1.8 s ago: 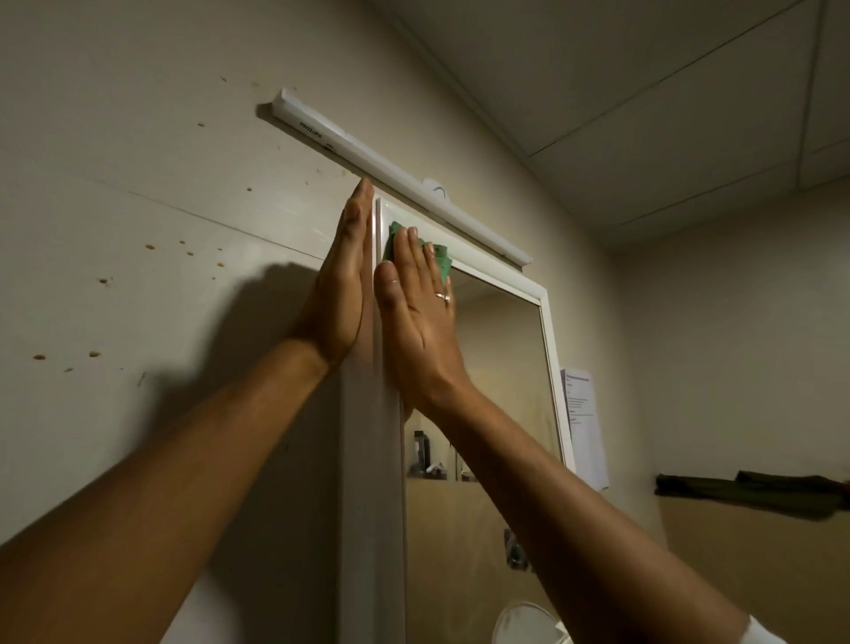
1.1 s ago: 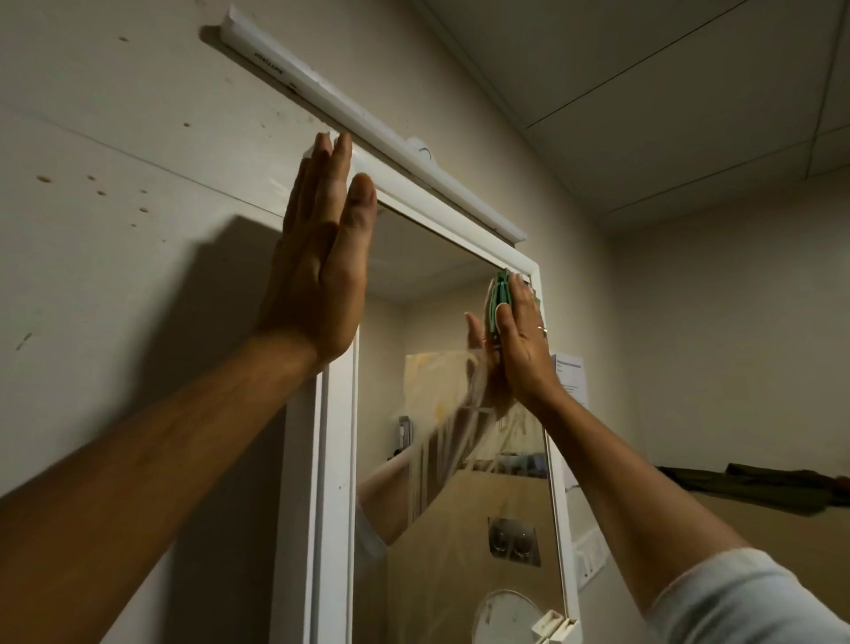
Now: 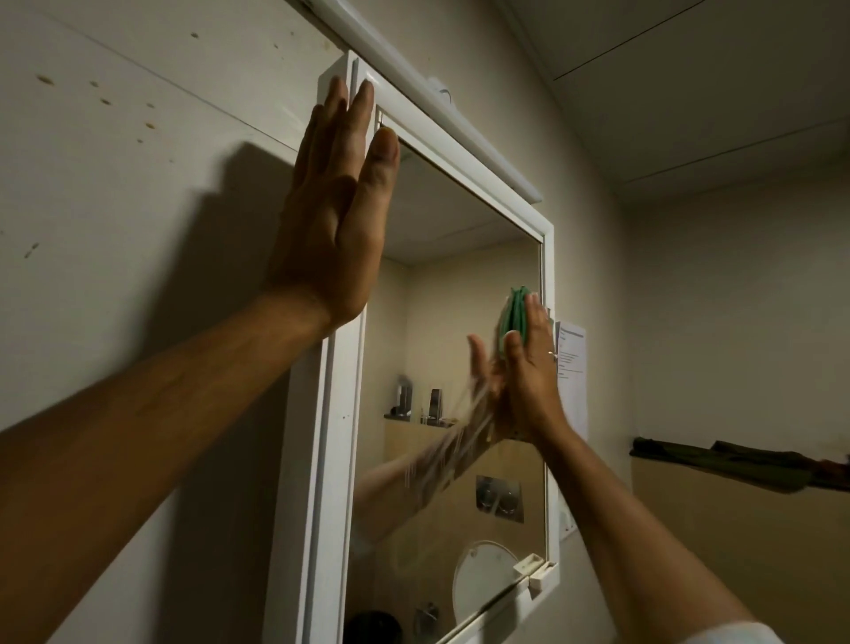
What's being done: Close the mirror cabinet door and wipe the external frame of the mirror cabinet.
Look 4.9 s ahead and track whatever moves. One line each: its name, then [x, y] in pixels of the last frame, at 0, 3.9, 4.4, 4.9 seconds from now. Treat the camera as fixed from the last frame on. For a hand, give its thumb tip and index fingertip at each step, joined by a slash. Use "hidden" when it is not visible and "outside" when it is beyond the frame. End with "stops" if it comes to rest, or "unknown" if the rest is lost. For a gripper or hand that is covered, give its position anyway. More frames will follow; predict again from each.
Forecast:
green cleaning cloth: [521, 323] hidden [539, 506] [389, 639]

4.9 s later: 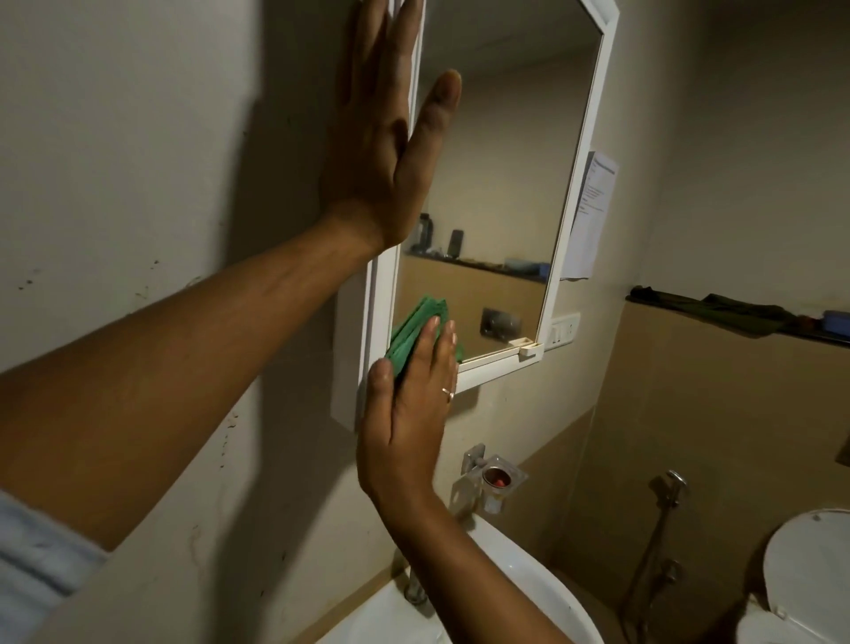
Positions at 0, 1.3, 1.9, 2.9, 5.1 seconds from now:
green cleaning cloth: [422, 340] [471, 26] outside outside [518, 46]
left hand: [445, 78]/[404, 18] outside outside outside outside
right hand: [392, 361]/[437, 312] outside outside outside [512, 80]/[528, 21]

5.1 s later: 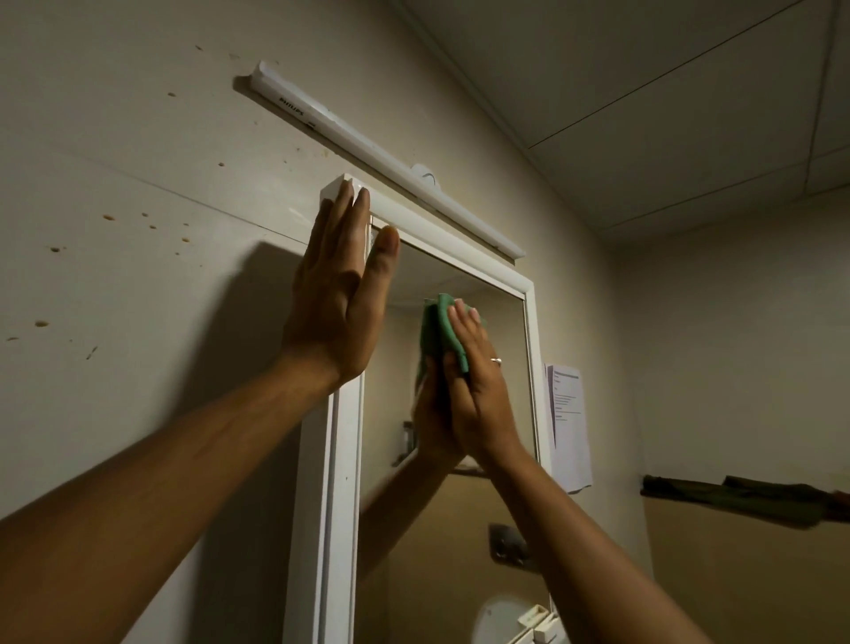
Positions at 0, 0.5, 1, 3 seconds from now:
green cleaning cloth: [453, 332] [432, 305] [406, 272] [394, 460]

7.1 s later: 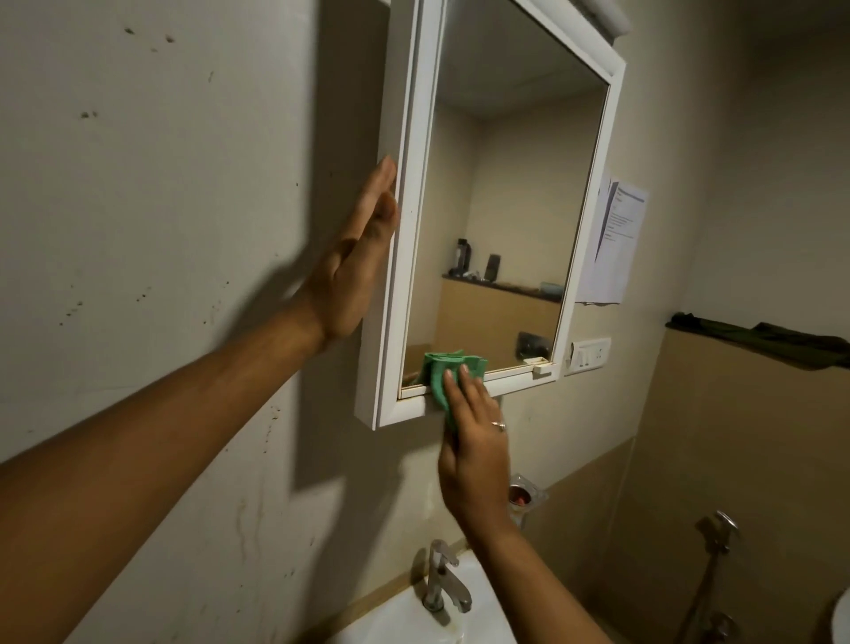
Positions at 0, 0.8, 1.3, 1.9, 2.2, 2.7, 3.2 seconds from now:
green cleaning cloth: [456, 381] [416, 395] [453, 397] [367, 530] outside hidden hidden
left hand: [385, 203]/[385, 165] [388, 179]/[392, 161] [419, 175]/[396, 188] [351, 441]/[349, 428] outside unknown
right hand: [452, 419]/[456, 370] [398, 421]/[392, 390] [487, 372]/[465, 359] [384, 450]/[391, 405] outside/[46, 561] unknown

